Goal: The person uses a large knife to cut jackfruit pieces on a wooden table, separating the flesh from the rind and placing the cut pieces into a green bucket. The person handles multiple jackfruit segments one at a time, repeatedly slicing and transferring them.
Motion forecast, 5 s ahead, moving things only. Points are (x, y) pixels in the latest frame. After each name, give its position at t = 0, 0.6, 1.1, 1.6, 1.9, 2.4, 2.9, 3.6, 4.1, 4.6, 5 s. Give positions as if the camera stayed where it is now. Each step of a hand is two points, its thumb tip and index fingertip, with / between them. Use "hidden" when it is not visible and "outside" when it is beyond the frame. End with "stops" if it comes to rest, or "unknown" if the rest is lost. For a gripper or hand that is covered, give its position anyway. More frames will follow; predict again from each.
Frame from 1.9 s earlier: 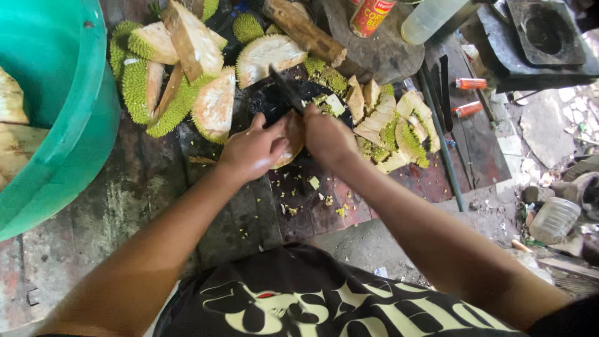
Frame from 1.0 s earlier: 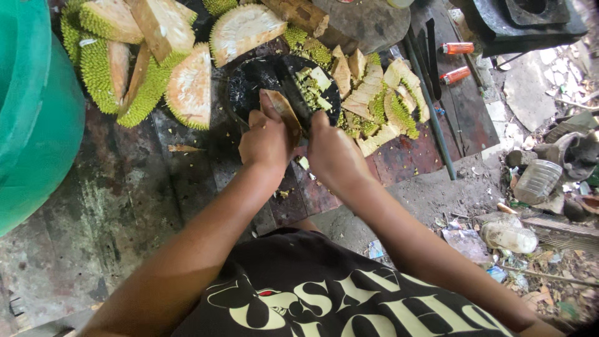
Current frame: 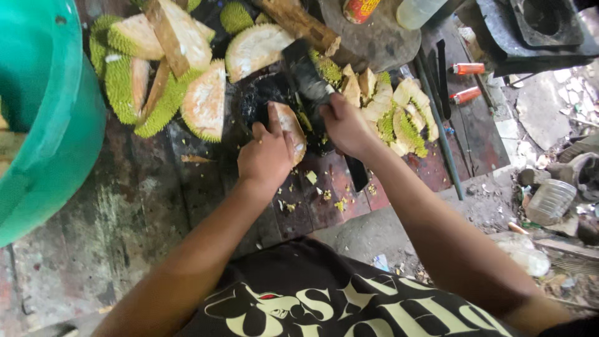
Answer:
large black cleaver: (313, 84) (314, 121) (309, 121) (291, 98) (309, 108) (320, 122) (308, 123) (301, 121) (300, 96) (304, 115) (298, 120)
left hand: (289, 136)/(267, 105) (287, 132)/(274, 96) (286, 138)/(268, 103) (293, 137)/(279, 104) (290, 137)/(272, 103) (285, 133)/(266, 99) (301, 167)/(270, 96) (300, 167)/(264, 99) (300, 163)/(264, 98) (303, 154)/(240, 104) (305, 156)/(242, 102)
right hand: (321, 106)/(329, 111) (324, 144)/(333, 145) (319, 147)/(328, 150) (308, 129)/(310, 128) (320, 121)/(319, 127) (325, 150)/(335, 152) (322, 159)/(331, 153) (326, 147)/(331, 141) (313, 113)/(318, 113) (324, 141)/(335, 139) (324, 149)/(327, 142)

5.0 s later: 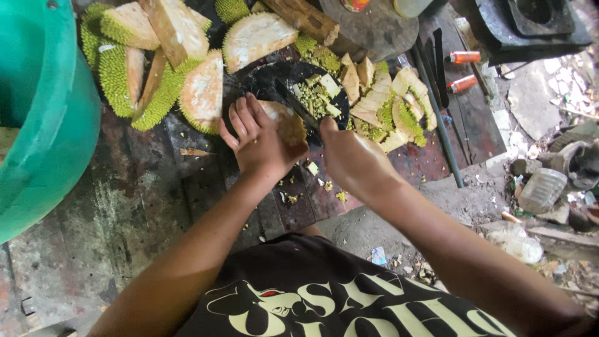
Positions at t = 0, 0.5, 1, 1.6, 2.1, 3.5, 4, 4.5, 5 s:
large black cleaver: (301, 110) (289, 91) (310, 104) (308, 109) (295, 91) (303, 96) (280, 78) (305, 112) (359, 106)
left hand: (308, 148)/(244, 95) (312, 149)/(249, 92) (308, 151)/(263, 104) (305, 150)/(267, 104) (306, 151)/(266, 109) (300, 146)/(275, 101) (303, 147)/(275, 102) (283, 133)/(254, 99) (279, 131)/(253, 109)
right hand: (329, 139)/(331, 133) (306, 116)/(315, 113) (327, 121)/(338, 122) (337, 135)/(341, 132) (314, 118)/(321, 125) (324, 119)/(334, 119) (302, 108)/(308, 103) (327, 127)/(335, 128) (366, 127)/(373, 132)

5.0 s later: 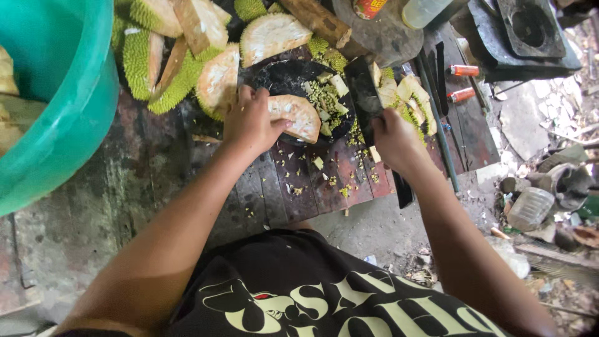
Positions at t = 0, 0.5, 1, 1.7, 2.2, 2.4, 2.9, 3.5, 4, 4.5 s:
large black cleaver: (367, 101) (305, 103) (379, 105) (365, 104) (359, 90) (356, 86) (348, 108) (339, 104) (333, 98) (327, 93)
half-moon jackfruit slice: (291, 116) (269, 144) (267, 106) (295, 92) (310, 93) (307, 88) (287, 113) (296, 104) stops
left hand: (289, 123)/(265, 100) (261, 141)/(247, 145) (259, 112)/(252, 114) (286, 104)/(278, 84) (307, 120)/(295, 89) (300, 106)/(291, 90) (294, 81)/(283, 61) (302, 104)/(281, 78) (304, 108)/(289, 79) (308, 109)/(283, 78)
right hand: (374, 121)/(379, 127) (315, 127)/(321, 122) (383, 127)/(385, 125) (371, 127)/(382, 127) (369, 117)/(377, 120) (366, 114)/(372, 116) (357, 129)/(362, 126) (346, 127)/(357, 128) (343, 121)/(352, 123) (333, 133)/(345, 114)

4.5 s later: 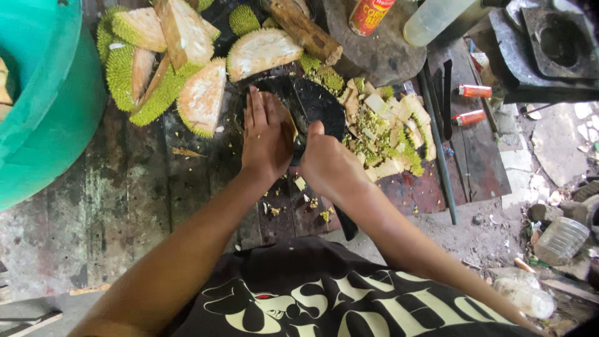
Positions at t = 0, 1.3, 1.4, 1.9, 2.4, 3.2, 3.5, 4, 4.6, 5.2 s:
large black cleaver: (299, 114) (308, 88) (327, 80) (328, 134) (339, 136) (323, 127) (318, 114) (309, 113) (294, 85) (342, 106)
half-moon jackfruit slice: (277, 122) (275, 120) (275, 118) (274, 119) (266, 113) (285, 125) (287, 126) (288, 127) (283, 120) (285, 131)
left hand: (288, 127)/(263, 94) (281, 126)/(275, 92) (281, 124)/(274, 91) (289, 146)/(270, 94) (265, 121)/(258, 102) (299, 150)/(295, 116) (289, 135)/(289, 102) (292, 137)/(285, 103) (291, 142)/(286, 108) (278, 125)/(293, 98)
right hand: (303, 157)/(320, 136) (322, 110)/(333, 108) (335, 107)/(345, 107) (337, 152)/(342, 149) (345, 157)/(349, 155) (328, 154)/(335, 154) (323, 139)/(333, 139) (321, 141)/(326, 136) (305, 119)/(309, 114) (344, 130)/(354, 129)

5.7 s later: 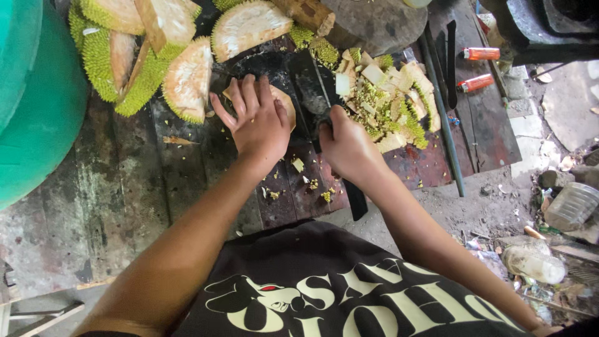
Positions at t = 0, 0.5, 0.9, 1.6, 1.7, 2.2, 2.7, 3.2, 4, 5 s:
large black cleaver: (312, 98) (297, 93) (288, 86) (326, 86) (354, 86) (313, 97) (304, 90) (286, 81) (385, 99) (335, 110)
left hand: (278, 105)/(260, 77) (279, 108)/(262, 71) (285, 116)/(260, 72) (279, 103)/(265, 70) (277, 98)/(264, 65) (282, 131)/(262, 84) (282, 126)/(265, 85) (282, 125)/(265, 84) (281, 132)/(266, 82) (247, 117)/(232, 67)
right hand: (323, 127)/(334, 129) (318, 129)/(324, 122) (316, 115)/(317, 106) (337, 107)/(346, 106) (357, 106)/(366, 108) (329, 127)/(340, 123) (324, 116)/(335, 115) (311, 110)/(315, 106) (382, 124)/(392, 130) (347, 143)/(359, 144)

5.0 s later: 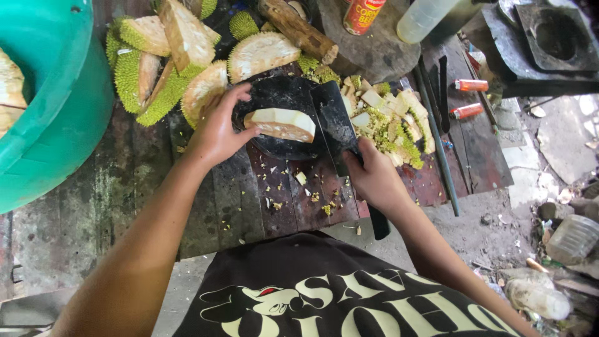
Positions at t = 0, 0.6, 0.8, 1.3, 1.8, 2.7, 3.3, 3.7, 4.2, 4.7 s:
large black cleaver: (336, 126) (319, 112) (299, 109) (280, 113) (280, 109) (281, 117) (274, 114) (275, 116) (275, 115) (272, 110)
half-moon jackfruit slice: (280, 124) (282, 121) (281, 120) (288, 118) stops
left hand: (255, 130)/(246, 85) (276, 126)/(259, 98) (281, 147)/(263, 100) (267, 135)/(259, 110) (269, 136)/(262, 114) (297, 52)/(294, 17) (287, 58)/(291, 28) (296, 62)/(299, 34) (265, 69)/(251, 50) (265, 145)/(260, 112)
right hand: (347, 156)/(357, 158) (330, 141)/(342, 138) (314, 135)/(326, 134) (301, 141)/(310, 134) (300, 138)/(310, 133) (297, 133)/(301, 132) (299, 138)/(299, 120) (289, 135)/(296, 134) (286, 133)/(294, 132) (281, 125)/(289, 126)

